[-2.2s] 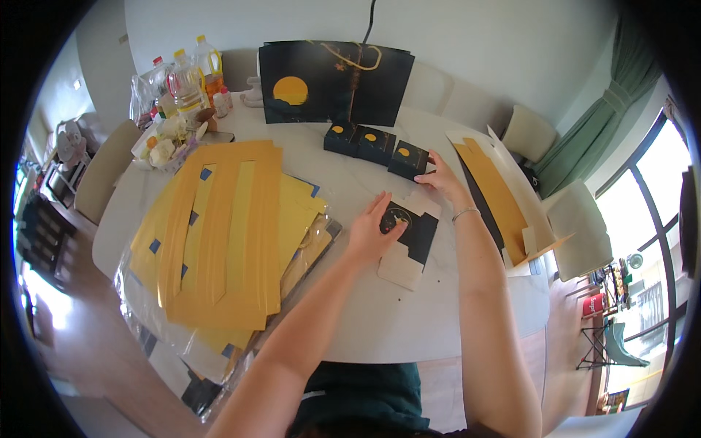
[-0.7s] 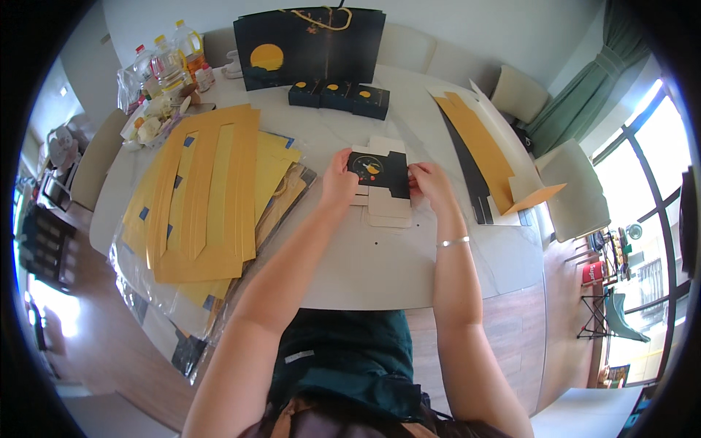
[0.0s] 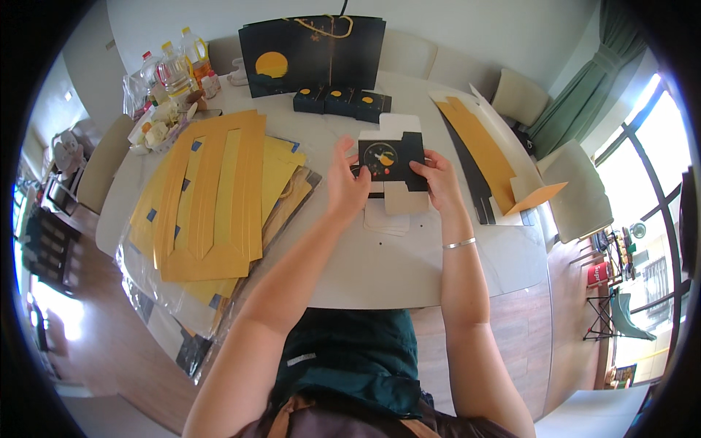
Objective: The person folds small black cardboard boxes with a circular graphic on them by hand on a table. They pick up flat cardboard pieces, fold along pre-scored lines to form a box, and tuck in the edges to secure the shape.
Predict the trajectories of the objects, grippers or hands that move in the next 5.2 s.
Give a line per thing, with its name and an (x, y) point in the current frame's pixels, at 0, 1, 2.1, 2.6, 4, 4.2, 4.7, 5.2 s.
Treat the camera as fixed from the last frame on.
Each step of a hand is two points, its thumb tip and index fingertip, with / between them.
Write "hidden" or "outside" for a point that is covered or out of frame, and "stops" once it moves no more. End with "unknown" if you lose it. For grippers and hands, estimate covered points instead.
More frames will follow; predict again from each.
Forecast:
black cardboard box with circular graphic: (391, 162) (358, 164) (355, 156) (373, 178) (350, 159) (352, 160) (358, 161) (354, 156)
left hand: (364, 165)/(351, 140) (319, 137)/(364, 137) (324, 135)/(367, 139) (343, 136)/(397, 156) (313, 141)/(356, 136) (319, 141)/(356, 138) (323, 146)/(358, 141) (306, 142)/(361, 133)
right hand: (412, 161)/(411, 152) (373, 187)/(384, 150) (366, 189)/(384, 142) (411, 146)/(397, 150) (380, 187)/(384, 148) (383, 184)/(385, 148) (379, 182)/(381, 157) (383, 181)/(393, 159)

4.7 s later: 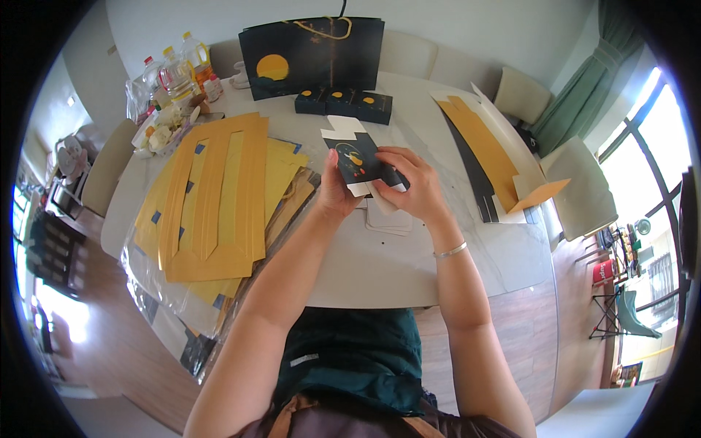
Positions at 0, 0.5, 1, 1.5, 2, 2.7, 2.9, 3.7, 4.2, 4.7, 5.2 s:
black cardboard box with circular graphic: (360, 161) (356, 156) (351, 155) (359, 158) (352, 155) (366, 160) (369, 157) (383, 168) (388, 171) (398, 161) (395, 164)
left hand: (325, 147)/(360, 142) (308, 142)/(362, 133) (309, 142)/(354, 133) (321, 141)/(362, 139) (306, 143)/(351, 132) (339, 150)/(370, 143) (352, 151)/(373, 142) (373, 157)/(373, 154) (380, 159)/(379, 161) (385, 161)/(376, 150) (391, 160)/(376, 144)
right hand: (381, 181)/(382, 156) (385, 180)/(394, 158) (386, 173)/(391, 157) (383, 175)/(390, 163) (384, 179)/(389, 161) (395, 171)/(392, 153) (401, 171)/(394, 148) (408, 158)/(401, 157) (412, 156)/(405, 154) (419, 148)/(412, 146) (430, 140)/(405, 139)

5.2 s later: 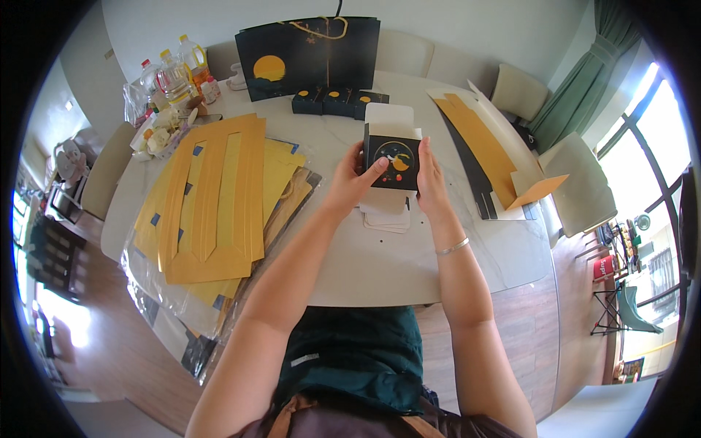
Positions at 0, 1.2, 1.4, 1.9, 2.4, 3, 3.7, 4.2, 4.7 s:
black cardboard box with circular graphic: (392, 162) (395, 169) (405, 180) (401, 175) (398, 175) (395, 175) (404, 184) (403, 186) (398, 193)
left hand: (388, 159)/(372, 143) (407, 186)/(370, 135) (409, 202)/(386, 138) (406, 194)/(377, 131) (403, 192)/(379, 127) (402, 190)/(377, 126) (396, 172)/(386, 136) (393, 171)/(396, 148) (384, 165)/(384, 162)
right hand: (426, 138)/(402, 138) (432, 136)/(409, 136) (435, 141)/(426, 142) (441, 136)/(424, 138) (433, 135)/(407, 141) (419, 145)/(403, 140) (429, 140)/(419, 145) (428, 141)/(418, 148) (420, 143)/(410, 150)

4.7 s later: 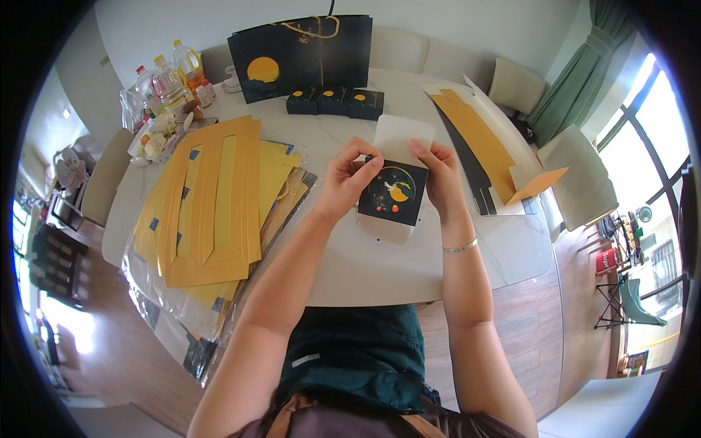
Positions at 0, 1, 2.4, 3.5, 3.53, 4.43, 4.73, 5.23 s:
black cardboard box with circular graphic: (394, 191) (377, 214) (381, 162) (379, 159) (378, 159) (384, 163) (387, 160) (383, 158)
left hand: (380, 163)/(380, 159) (371, 157)/(372, 148) (394, 179)/(369, 136) (391, 175)/(365, 136) (390, 175)/(366, 136) (393, 179)/(382, 137) (390, 178)/(372, 125) (385, 174)/(370, 123)
right hand: (416, 139)/(406, 147) (396, 163)/(388, 152) (397, 149)/(389, 140) (407, 152)/(398, 131) (414, 149)/(402, 128) (392, 158)/(392, 126) (426, 148)/(400, 125) (401, 150)/(395, 124)

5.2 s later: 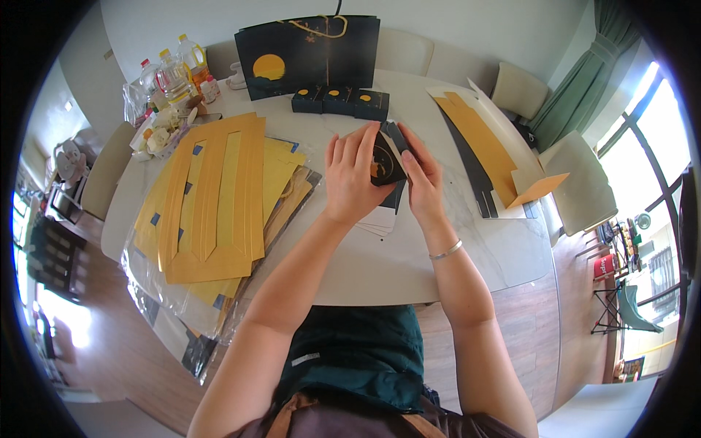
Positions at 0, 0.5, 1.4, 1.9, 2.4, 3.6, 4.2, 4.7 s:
black cardboard box with circular graphic: (388, 159) (390, 161) (379, 154) (373, 155) (370, 152) (398, 138) (392, 163) (391, 184)
left hand: (390, 175)/(377, 124) (392, 179)/(384, 129) (390, 171)/(371, 118) (384, 170)/(380, 123) (381, 167)/(375, 131) (365, 165)/(360, 118) (366, 143)/(380, 136) (380, 156)/(385, 157)
right hand: (406, 151)/(401, 126) (403, 152)/(404, 135) (401, 153)/(389, 132) (385, 162)/(386, 129) (381, 165)/(383, 139) (405, 153)/(416, 125) (394, 164)/(399, 138) (420, 146)/(411, 144)

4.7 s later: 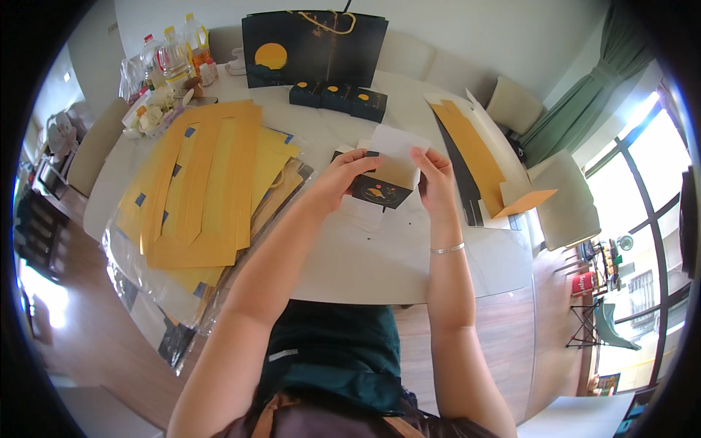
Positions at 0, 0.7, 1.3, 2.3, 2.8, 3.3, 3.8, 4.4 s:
black cardboard box with circular graphic: (384, 184) (390, 176) (398, 183) (391, 171) (391, 175) (393, 193) (380, 213) (381, 207)
left hand: (377, 155)/(381, 157) (397, 180)/(378, 131) (398, 195)/(397, 140) (388, 186)/(390, 131) (390, 189)/(389, 133) (372, 148)/(369, 132) (374, 160)/(378, 148) (370, 163)/(376, 161)
right hand: (417, 150)/(408, 147) (426, 142)/(421, 157) (432, 144)/(424, 147) (407, 153)/(404, 141) (423, 144)/(416, 141) (408, 155)/(405, 157) (400, 161)/(392, 152) (399, 166)/(390, 162)

